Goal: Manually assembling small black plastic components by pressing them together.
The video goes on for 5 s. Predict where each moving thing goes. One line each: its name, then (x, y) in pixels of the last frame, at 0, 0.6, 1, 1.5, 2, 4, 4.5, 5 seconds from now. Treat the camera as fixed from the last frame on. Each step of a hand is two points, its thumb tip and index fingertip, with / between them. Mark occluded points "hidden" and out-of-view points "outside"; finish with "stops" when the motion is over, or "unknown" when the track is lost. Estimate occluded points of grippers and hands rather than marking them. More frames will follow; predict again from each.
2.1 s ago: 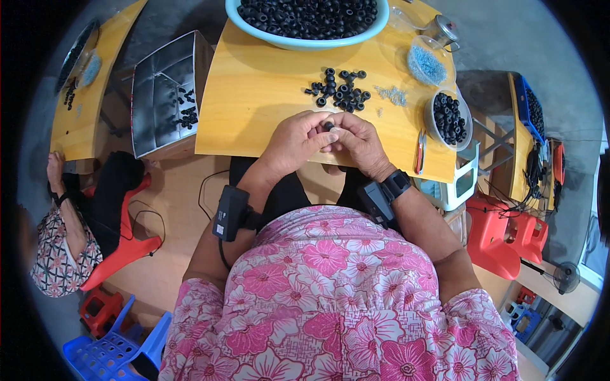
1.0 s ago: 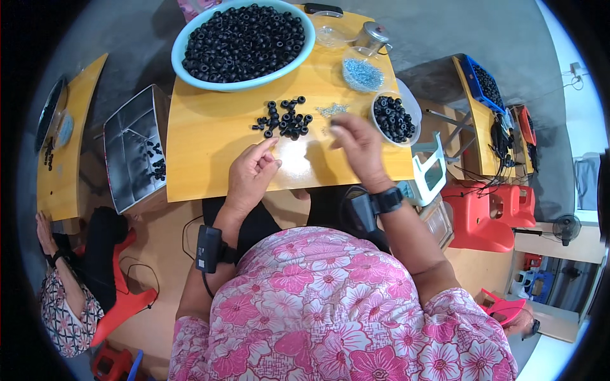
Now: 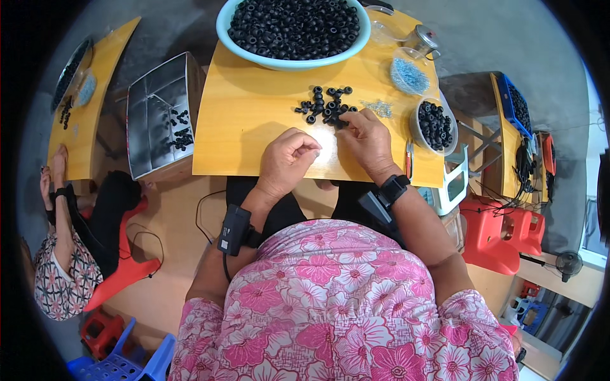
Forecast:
black plastic ring cap: (341, 123) (332, 136) (328, 148) (327, 149) hidden (323, 143) (321, 141) (313, 129)
tiny metal spring: (366, 125) (366, 125) (366, 125) (366, 125) (366, 127) (337, 126) hidden hidden
right hand: (344, 133)/(344, 120) (335, 143)/(334, 132) (330, 157)/(328, 145) (372, 133)/(373, 132) (374, 132)/(372, 131) (343, 137)/(338, 128) (333, 124)/(332, 119) (332, 123)/(333, 118)

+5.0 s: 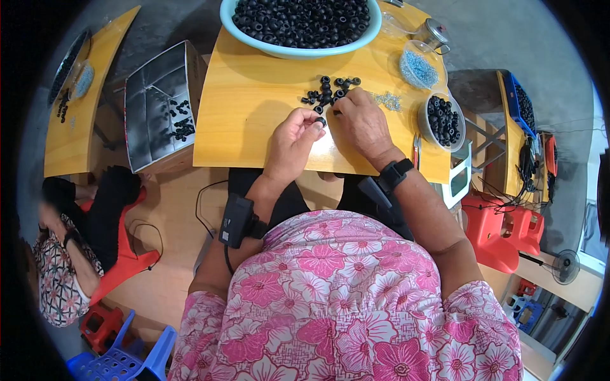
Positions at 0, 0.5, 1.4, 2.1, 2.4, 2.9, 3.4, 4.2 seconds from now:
black plastic ring cap: (320, 121) (311, 114) (329, 131) stops
black plastic insert: (336, 112) (345, 111) (342, 128) (335, 129) (336, 127) (344, 124) (341, 127) (335, 128)
left hand: (317, 123)/(318, 120) (309, 116)/(313, 113) (328, 138)/(328, 132) stops
right hand: (339, 115)/(340, 110) (346, 119)/(349, 112) (344, 135)/(346, 130) (335, 135)/(334, 129) (337, 132)/(334, 125) (349, 122)/(339, 116) (348, 123)/(339, 119) (341, 126)/(336, 123)

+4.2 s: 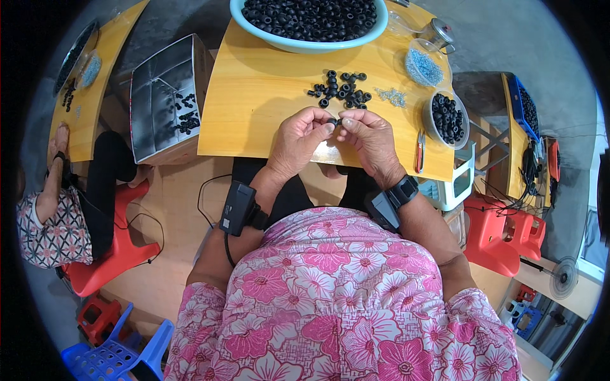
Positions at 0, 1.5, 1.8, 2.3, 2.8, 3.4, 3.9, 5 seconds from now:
left hand: (329, 128)/(331, 122) (327, 124)/(330, 123) (327, 125)/(329, 123) (326, 126)/(328, 121) (327, 128)/(329, 120) (331, 131)/(335, 124) (329, 132)/(333, 125) (341, 137)/(338, 120)
right hand: (346, 120)/(340, 116) (343, 118)/(334, 117) (341, 118)/(332, 117) (343, 119)/(333, 120) (347, 121)/(334, 130) (347, 120)/(338, 135) (347, 121)/(336, 135) (340, 131)/(332, 127)

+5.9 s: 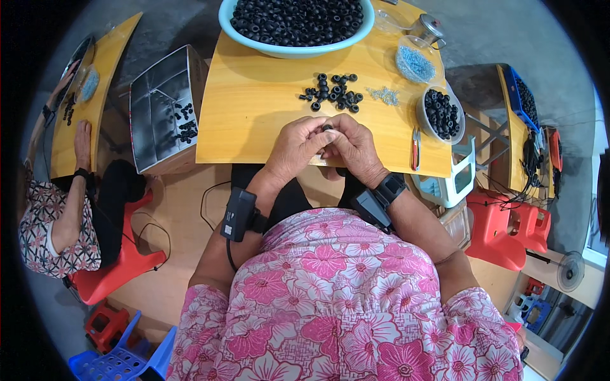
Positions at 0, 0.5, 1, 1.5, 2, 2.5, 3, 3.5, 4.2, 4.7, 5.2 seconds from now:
black plastic ring cap: (327, 128) (327, 127) (335, 119) (448, 111) hidden hidden hidden hidden hidden hidden hidden
black plastic ring cap: (315, 107) (315, 107) (315, 107) (315, 107) (315, 107) (316, 107) (319, 111) (316, 119) (304, 115) (315, 119) (326, 127)
left hand: (333, 133)/(335, 130) (332, 134)/(336, 125) (328, 133)/(332, 117) (325, 136)/(332, 120) (311, 129)/(313, 134) (299, 121)/(307, 126) (312, 123)/(311, 108) (315, 127)/(315, 114) (306, 119)/(303, 110) (317, 125)/(316, 114) (326, 131)/(323, 117)
right hand: (329, 131)/(325, 129) (331, 132)/(326, 128) (337, 124)/(336, 119) (447, 110)/(452, 107) (346, 111)/(342, 102) (323, 112)/(320, 104) (324, 119)/(323, 111) (322, 123)/(314, 119) (316, 129)/(318, 127) (326, 130)/(328, 127) (337, 127)/(335, 115)

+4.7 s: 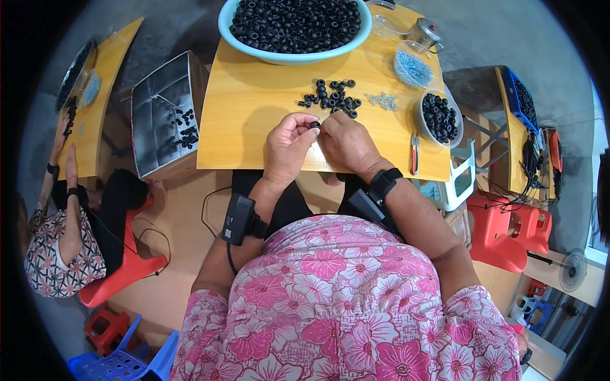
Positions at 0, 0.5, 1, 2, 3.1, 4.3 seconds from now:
black plastic ring cap: (315, 126) (325, 133) (324, 134) (321, 133) (318, 134) (340, 175)
black plastic insert: hidden hidden hidden (301, 104) (301, 104) (349, 162)
left hand: (316, 131)/(315, 120) (325, 137)/(322, 124) (326, 139)/(322, 125) (321, 136)/(317, 121) (320, 141)/(315, 125) (337, 179)/(336, 161)
right hand: (325, 136)/(327, 133) (336, 133)/(334, 121) (337, 133)/(330, 121) (329, 139)/(324, 128) (310, 111)/(301, 103) (355, 160)/(348, 153)

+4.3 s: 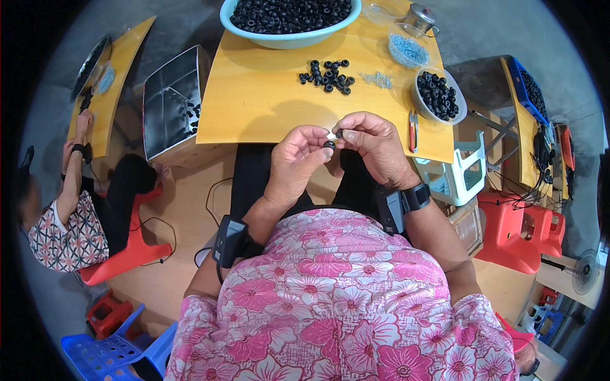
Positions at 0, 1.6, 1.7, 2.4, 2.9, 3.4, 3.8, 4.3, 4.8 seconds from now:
black plastic ring cap: (329, 145) (328, 147) (328, 146) (329, 146) (329, 144) (334, 147) (335, 151) stops
black plastic insert: (339, 133) (332, 142) (333, 142) (335, 140) (334, 139) (338, 145) (340, 149) (340, 155) (337, 154)
left hand: (328, 151)/(327, 134) (330, 152)/(323, 132) (330, 152)/(323, 131) (329, 151)/(324, 133) (329, 150)/(324, 132) (333, 154)/(328, 136) (332, 158)/(330, 138) (330, 163)/(334, 143) (332, 160)/(335, 134)
right hand: (346, 132)/(339, 126) (338, 144)/(333, 137) (338, 143)/(333, 137) (339, 137)/(330, 133) (339, 136)/(329, 135) (346, 140)/(333, 147) (348, 144)/(337, 155) (345, 149)/(337, 161) (338, 152)/(330, 158)

